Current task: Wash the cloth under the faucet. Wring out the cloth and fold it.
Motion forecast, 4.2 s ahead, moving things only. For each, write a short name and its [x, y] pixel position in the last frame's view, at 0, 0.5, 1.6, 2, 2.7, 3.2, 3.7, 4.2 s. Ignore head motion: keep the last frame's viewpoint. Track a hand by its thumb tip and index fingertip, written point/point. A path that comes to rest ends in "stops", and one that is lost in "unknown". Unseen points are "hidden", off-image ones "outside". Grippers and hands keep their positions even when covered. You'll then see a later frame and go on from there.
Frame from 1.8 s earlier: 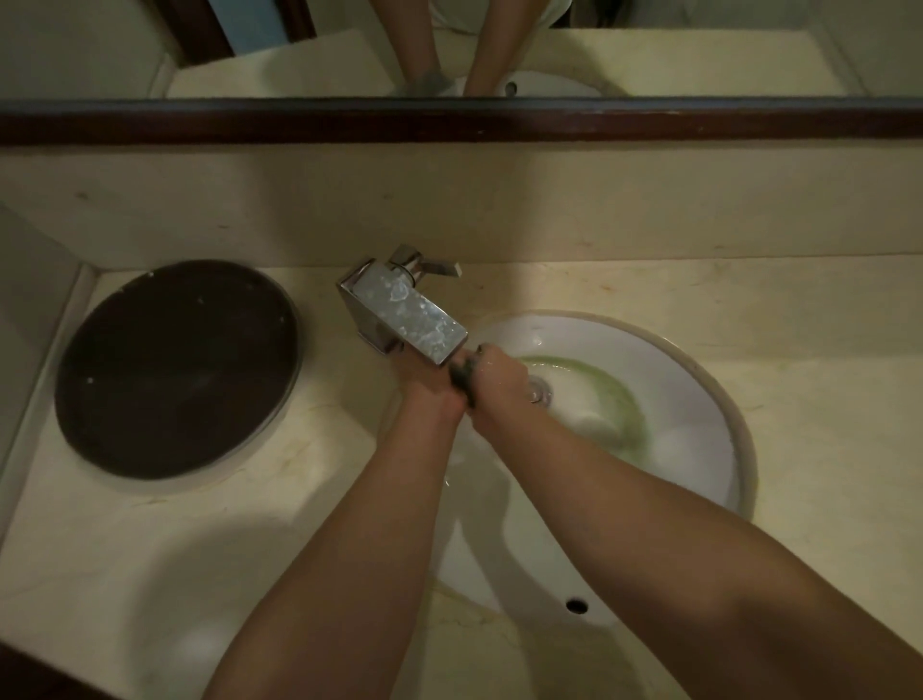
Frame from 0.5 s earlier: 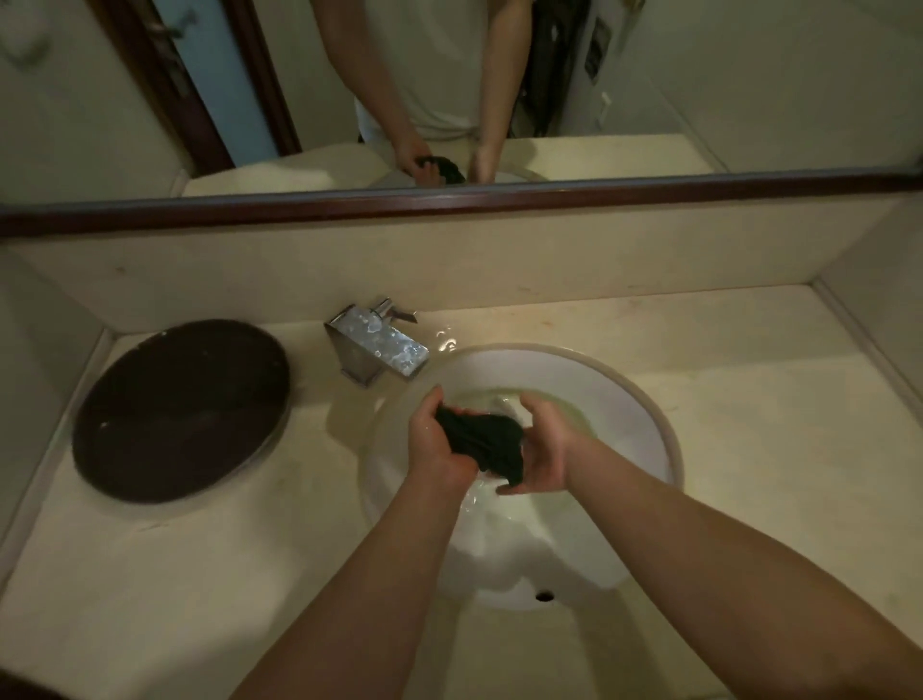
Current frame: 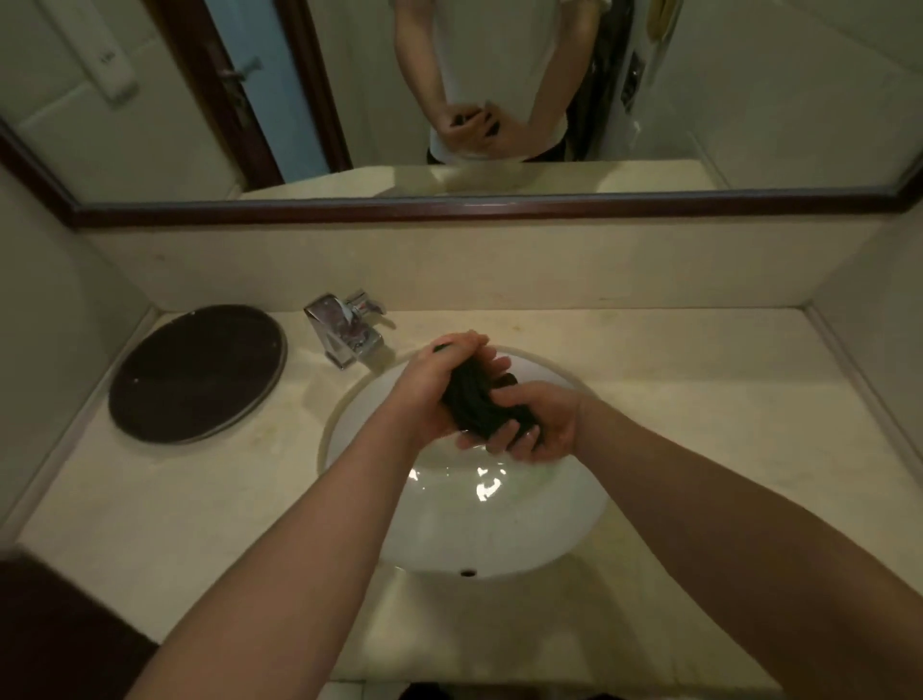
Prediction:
dark green cloth: [480, 404] [446, 368] [446, 327] [468, 331] [438, 347] [418, 397] [440, 406] [466, 384]
left hand: [482, 338]/[486, 348] [438, 318]/[425, 326] [449, 288]/[457, 262] [458, 299]/[479, 262] [417, 337]/[422, 341] [437, 428]/[436, 425] [446, 430]/[438, 435] [450, 372]/[418, 378]
right hand: [485, 402]/[450, 427] [448, 407]/[459, 399] [417, 351]/[425, 381] [412, 343]/[443, 339] [447, 353]/[448, 363] [434, 375]/[445, 380] [459, 412]/[452, 400] [460, 351]/[441, 388]

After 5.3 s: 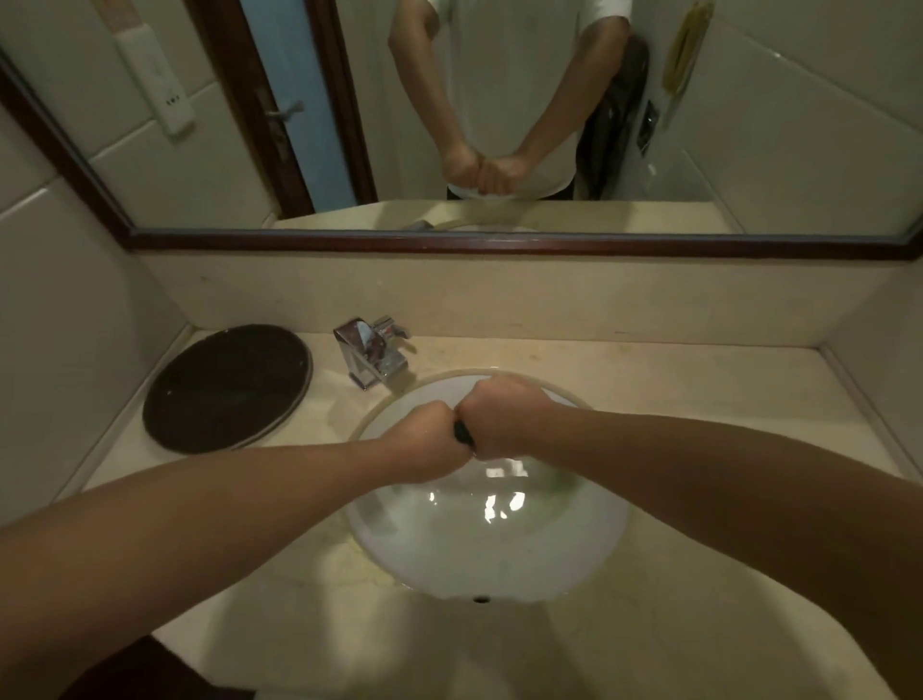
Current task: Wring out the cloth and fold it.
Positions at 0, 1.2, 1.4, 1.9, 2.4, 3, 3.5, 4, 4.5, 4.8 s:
dark green cloth: [463, 430] [473, 396] [464, 407] [391, 428] [164, 421] [130, 437] [152, 422] [151, 423] [106, 378] [88, 542]
left hand: [457, 447]/[451, 454] [453, 362]/[450, 380] [442, 355]/[437, 361] [344, 342]/[347, 328] [168, 343]/[186, 314] [125, 318]/[143, 312] [48, 329]/[19, 305] [26, 348]/outside outside outside
right hand: [478, 431]/[479, 433] [499, 361]/[507, 367] [494, 359]/[496, 369] [413, 341]/[408, 339] [230, 323]/[230, 316] [115, 288]/[133, 288] [257, 377]/[263, 389] [283, 355]/[280, 359] [225, 279]/[228, 274] [253, 534]/[260, 526]

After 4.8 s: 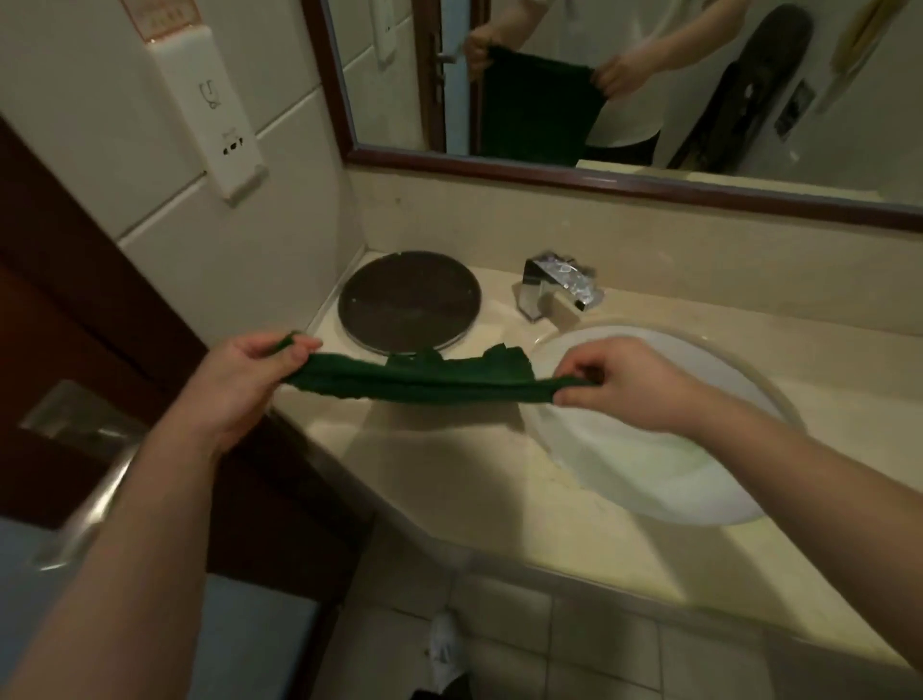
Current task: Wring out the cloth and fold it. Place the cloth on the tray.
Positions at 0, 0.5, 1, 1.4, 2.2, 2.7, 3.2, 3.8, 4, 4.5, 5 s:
dark green cloth: [430, 378] [435, 443] [445, 440] [441, 440] [439, 440] [424, 449] [431, 448] [426, 416] [425, 416] [415, 367] [419, 305]
left hand: [304, 347]/[321, 345] [343, 382]/[353, 376] [360, 397]/[346, 383] [542, 474]/[526, 459] [425, 481]/[429, 469] [388, 493]/[380, 510] [398, 498]/[393, 505] [382, 388]/[378, 398] [401, 413]/[365, 413] [405, 388]/[414, 396] [397, 317]/[392, 315]
right hand: [552, 398]/[558, 393] [511, 407]/[522, 414] [503, 385]/[509, 385] [508, 390]/[517, 391] [459, 364]/[462, 369] [411, 386]/[415, 383] [481, 489]/[472, 481] [459, 381]/[467, 390] [448, 408]/[477, 399] [418, 335]/[423, 323] [432, 279]/[440, 272]

